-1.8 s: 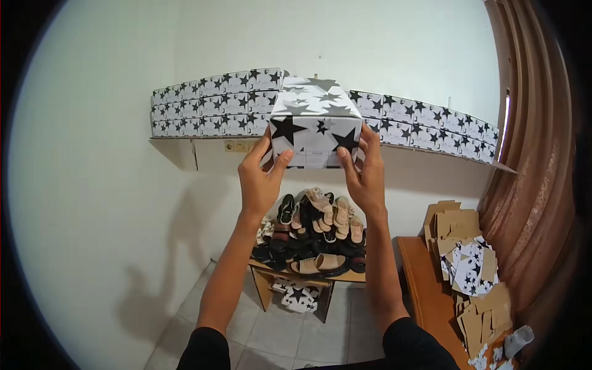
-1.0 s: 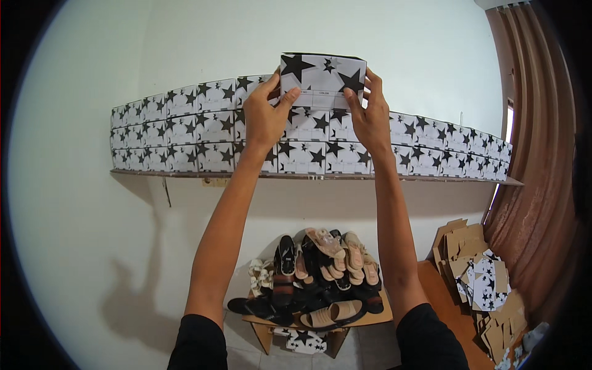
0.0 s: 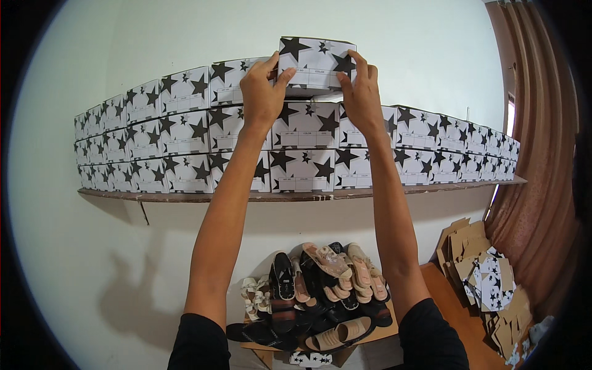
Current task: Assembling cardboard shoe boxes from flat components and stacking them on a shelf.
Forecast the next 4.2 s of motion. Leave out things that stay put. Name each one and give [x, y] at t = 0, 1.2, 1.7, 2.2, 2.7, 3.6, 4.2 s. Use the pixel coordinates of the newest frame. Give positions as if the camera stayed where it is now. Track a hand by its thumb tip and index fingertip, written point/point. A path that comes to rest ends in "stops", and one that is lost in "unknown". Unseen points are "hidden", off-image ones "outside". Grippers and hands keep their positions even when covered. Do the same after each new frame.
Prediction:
white shoe box with black stars: [316, 65] [299, 79] hidden hidden hidden hidden hidden
left hand: [294, 72]/[276, 56] [297, 135]/[275, 107] [323, 301]/[324, 288] [412, 332]/[413, 323] [468, 328]/[468, 321] [473, 305]/[471, 303] [473, 305]/[477, 302]
right hand: [342, 74]/[351, 55] [318, 136]/[334, 104] [381, 295]/[394, 278] [450, 347]/[461, 340] [486, 343]/[492, 338] [486, 314]/[490, 315] [482, 319]/[486, 317]

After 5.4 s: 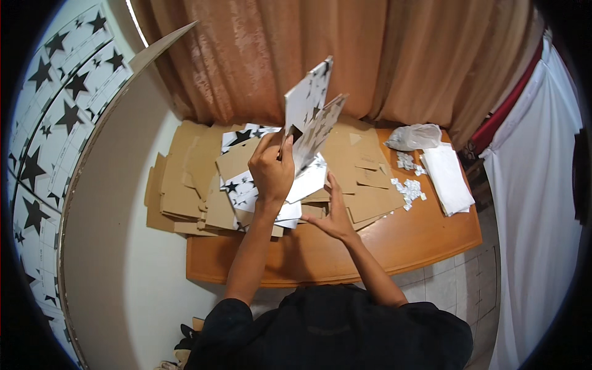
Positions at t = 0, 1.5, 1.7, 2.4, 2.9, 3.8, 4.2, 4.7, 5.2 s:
foldable star-patterned cardboard shoe box: [310, 116] [462, 204] [456, 197] [450, 219] [443, 222] [438, 228] [435, 230] stops
left hand: [290, 140]/[288, 137] [452, 205]/[445, 210] [438, 191]/[434, 187] [425, 207]/[420, 197] [421, 211]/[415, 200] [428, 221]/[422, 206] [433, 230]/[421, 211] [425, 234]/[426, 203] [422, 235]/[422, 203]
right hand: [304, 215]/[331, 174] [471, 242]/[472, 232] [471, 231]/[470, 224] [468, 208]/[464, 210] [457, 208]/[453, 212] [434, 226]/[439, 210] [431, 229]/[437, 214] [429, 231]/[436, 214] [426, 230]/[433, 212]

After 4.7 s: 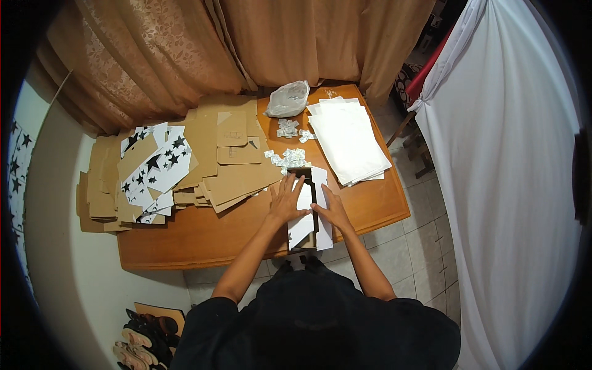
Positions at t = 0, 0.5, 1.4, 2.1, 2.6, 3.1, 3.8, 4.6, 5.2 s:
left hand: [308, 211]/[302, 176] [304, 212]/[299, 176] [311, 246]/[311, 237] [296, 227]/[295, 227] [300, 225]/[297, 224] [293, 174]/[296, 165] [298, 193]/[301, 190] [298, 197]/[299, 196] [291, 191]/[287, 183]
right hand: [312, 207]/[324, 186] [307, 207]/[321, 184] [307, 207]/[318, 185] [303, 214]/[317, 186] [301, 214]/[316, 187] [301, 215]/[316, 190] [303, 208]/[315, 194] [303, 210]/[314, 196] [300, 210]/[320, 190]

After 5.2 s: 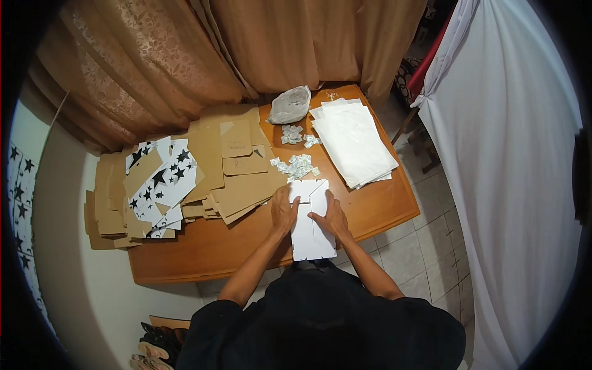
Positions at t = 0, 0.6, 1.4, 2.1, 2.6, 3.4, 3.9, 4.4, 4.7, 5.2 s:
foldable star-patterned cardboard shoe box: [312, 219] [315, 169] [300, 202] [304, 207] [306, 213] [305, 222] [302, 222] [305, 222] [306, 221] [299, 219]
left hand: [299, 198]/[295, 190] [317, 207]/[310, 184] [318, 242]/[309, 210] [271, 181]/[273, 171] [280, 182]/[277, 180] [285, 196]/[285, 189] [293, 215]/[297, 206] [292, 216]/[294, 207] [293, 217]/[296, 206] [306, 237]/[305, 227]
right hand: [310, 216]/[328, 195] [381, 173]/[353, 169] [345, 198]/[339, 191] [317, 213]/[328, 171] [310, 207]/[329, 175] [306, 219]/[310, 194] [307, 219]/[312, 194] [307, 216]/[312, 195] [306, 217]/[311, 196] [301, 217]/[309, 193]

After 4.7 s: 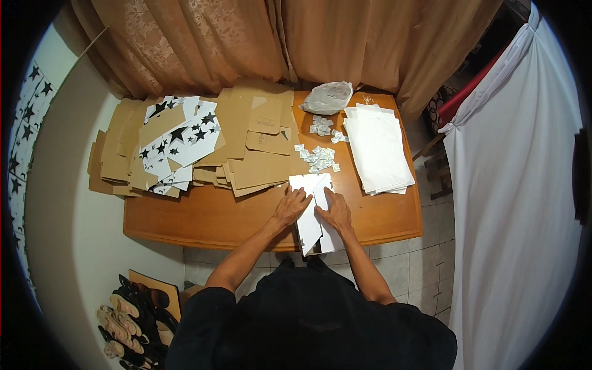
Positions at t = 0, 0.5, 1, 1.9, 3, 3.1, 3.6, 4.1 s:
foldable star-patterned cardboard shoe box: [315, 213] [311, 209] [312, 212] [311, 211] [313, 209] [316, 204] [318, 170] [313, 206]
left hand: [304, 206]/[310, 196] [314, 228]/[315, 218] [311, 231]/[309, 229] [310, 226]/[307, 220] [303, 203]/[285, 186] [304, 198]/[286, 182] [303, 208]/[312, 194] [320, 249]/[328, 237]
right hand: [317, 209]/[327, 190] [312, 208]/[326, 187] [310, 213]/[324, 186] [309, 216]/[327, 184] [321, 202]/[335, 186] [326, 200]/[341, 181] [366, 188]/[357, 173] [356, 207]/[350, 194]

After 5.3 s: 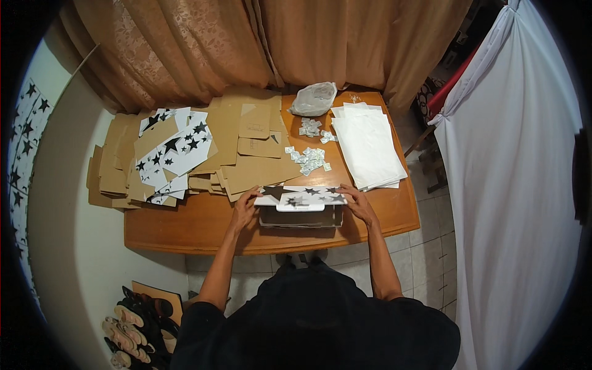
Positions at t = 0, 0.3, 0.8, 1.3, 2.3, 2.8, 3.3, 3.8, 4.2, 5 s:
foldable star-patterned cardboard shoe box: [301, 207] [298, 202] [301, 200] [297, 196] [286, 193] stops
left hand: [260, 202]/[260, 195] [257, 185]/[256, 186] [264, 180]/[260, 182] [259, 218]/[259, 212] [266, 228]/[255, 210] [265, 224]/[255, 207] [316, 184]/[311, 177] [346, 170]/[339, 169] [342, 167]/[332, 167] [336, 170]/[335, 171]
right hand: [341, 201]/[337, 192] [335, 181]/[335, 181] [329, 182]/[334, 182] [339, 203]/[338, 195] [318, 216]/[326, 191] [318, 212]/[328, 189] [361, 192]/[373, 178] [386, 173]/[391, 163] [383, 165]/[387, 153] [379, 167]/[382, 158]

